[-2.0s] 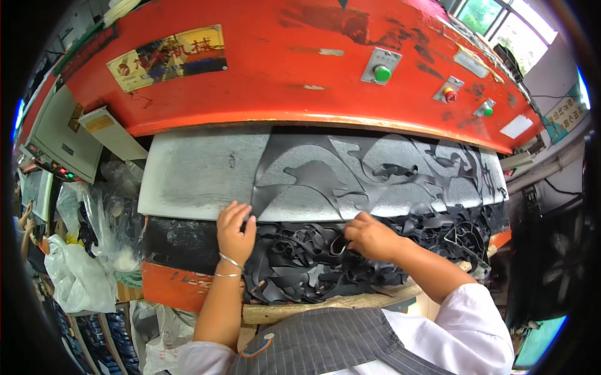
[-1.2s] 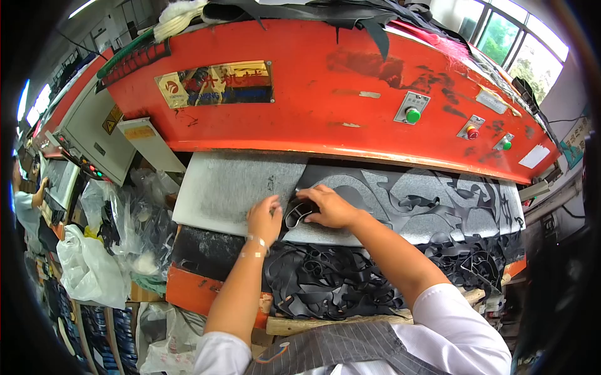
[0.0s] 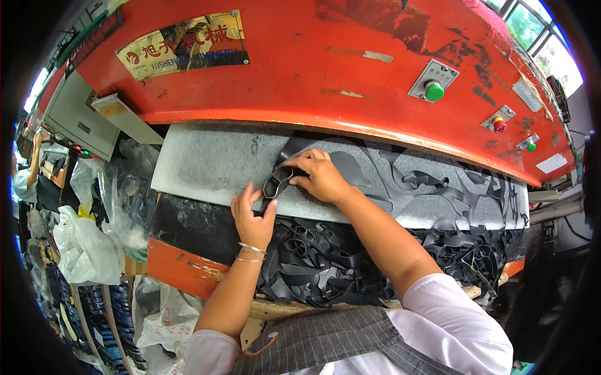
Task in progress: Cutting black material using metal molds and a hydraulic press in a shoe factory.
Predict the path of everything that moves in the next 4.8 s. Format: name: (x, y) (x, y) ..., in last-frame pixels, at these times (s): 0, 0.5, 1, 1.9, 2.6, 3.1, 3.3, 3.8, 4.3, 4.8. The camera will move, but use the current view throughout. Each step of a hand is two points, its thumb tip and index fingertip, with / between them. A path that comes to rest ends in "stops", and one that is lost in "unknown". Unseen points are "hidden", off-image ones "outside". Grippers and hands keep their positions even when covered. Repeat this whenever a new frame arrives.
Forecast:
small curved metal cutting die: (277, 182) (277, 181) (283, 153) hidden (267, 153) (337, 147) (335, 151) (333, 148) hidden hidden
left hand: (272, 203)/(251, 184) (271, 200)/(255, 185) (304, 179)/(289, 154) (334, 235)/(325, 239) (311, 230)/(304, 213) (299, 259)/(290, 231) (297, 260)/(288, 233) (282, 238)/(268, 209) (440, 90)/(415, 98) (333, 251)/(316, 252)
right hand: (293, 184)/(287, 166) (292, 183)/(287, 165) (457, 157)/(471, 134) (491, 128)/(494, 112) (282, 159)/(267, 140) (338, 159)/(341, 138) (338, 165)/(343, 141) (341, 169)/(357, 131) (536, 119)/(538, 132) (513, 139)/(509, 130)

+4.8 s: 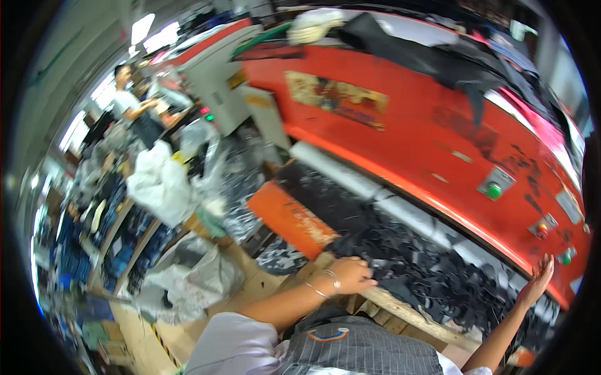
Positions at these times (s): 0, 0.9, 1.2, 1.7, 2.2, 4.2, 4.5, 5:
small curved metal cutting die: hidden (418, 201) (443, 204) (426, 197) (427, 190) (463, 258) (535, 257) (518, 243)
left hand: (374, 284)/(363, 279) (402, 204)/(413, 179) (405, 208)/(407, 180) (409, 194)/(413, 168) (407, 186)/(409, 156) (401, 266)/(394, 265) (499, 258)/(500, 255) (509, 244)/(510, 236)
right hand: (546, 263)/(549, 252) (417, 211)/(428, 200) (436, 209)/(445, 204) (425, 209)/(439, 193) (428, 202)/(452, 183) (464, 268)/(468, 248) (530, 265)/(534, 256) (516, 257)/(524, 238)

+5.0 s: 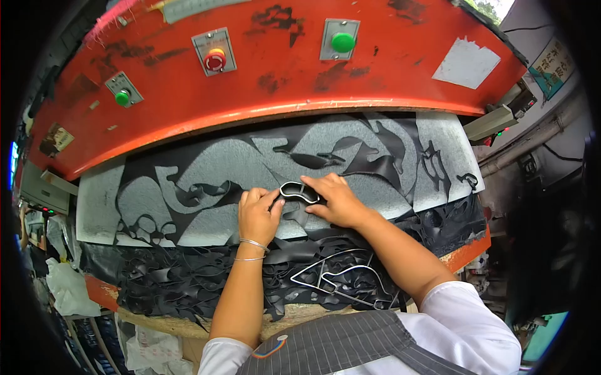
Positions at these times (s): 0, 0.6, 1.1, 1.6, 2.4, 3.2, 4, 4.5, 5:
small curved metal cutting die: (299, 192) (297, 196) (376, 166) (373, 164) hidden (361, 173) (384, 156) (385, 169) (386, 190)
left hand: (279, 203)/(276, 192) (275, 207)/(270, 195) (270, 203)/(265, 195) (245, 193)/(238, 181) (285, 310)/(279, 310) (285, 299)/(279, 308) (293, 307)/(288, 312) (139, 228)/(127, 213) (222, 282)/(208, 277)
right hand: (309, 210)/(304, 180) (309, 206)/(305, 181) (377, 178)/(383, 155) (375, 179)/(383, 151) (329, 315)/(329, 300) (366, 188)/(376, 173) (377, 173)/(394, 154) (384, 152)/(407, 123) (382, 224)/(393, 218)

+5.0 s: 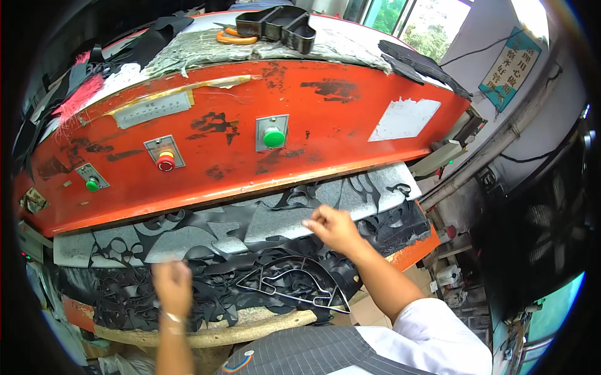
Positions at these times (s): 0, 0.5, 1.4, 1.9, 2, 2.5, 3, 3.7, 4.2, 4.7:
small curved metal cutting die: (300, 197) (320, 187) (264, 181) (102, 220) (101, 222) (101, 221) (93, 205) hidden hidden (98, 205)
black material sheet with cutouts: (225, 217) (225, 217) (175, 225) (130, 216) stops
left hand: (179, 268)/(169, 264) (258, 322)/(251, 326) (102, 232)/(101, 220) (105, 233)/(101, 225) (105, 233)/(96, 222) (105, 233)/(96, 223) (103, 210)/(91, 198) (118, 155)/(119, 160) (138, 295)/(136, 296) (152, 331)/(148, 323)
right hand: (301, 223)/(312, 220) (313, 184)/(318, 186) (259, 195)/(264, 174) (111, 217)/(103, 206) (111, 218)/(102, 208) (111, 222)/(105, 208) (234, 121)/(253, 106) (307, 71)/(332, 84) (188, 121)/(195, 107) (106, 209)/(100, 203)

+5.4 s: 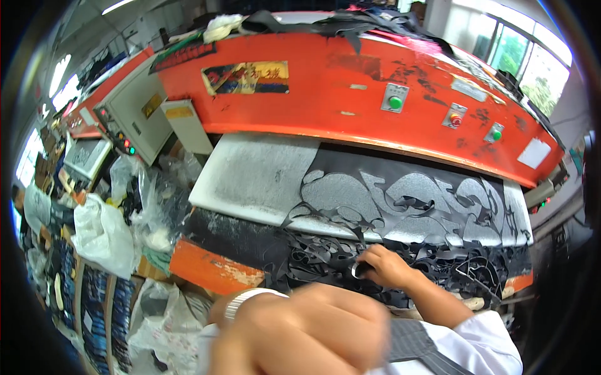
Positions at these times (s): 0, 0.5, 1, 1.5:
small curved metal cutting die: (362, 269) (426, 292) (487, 292) (466, 284)
right hand: (362, 276)/(356, 260) (426, 298)/(429, 282) (482, 299)/(487, 284) (471, 293)/(470, 276)

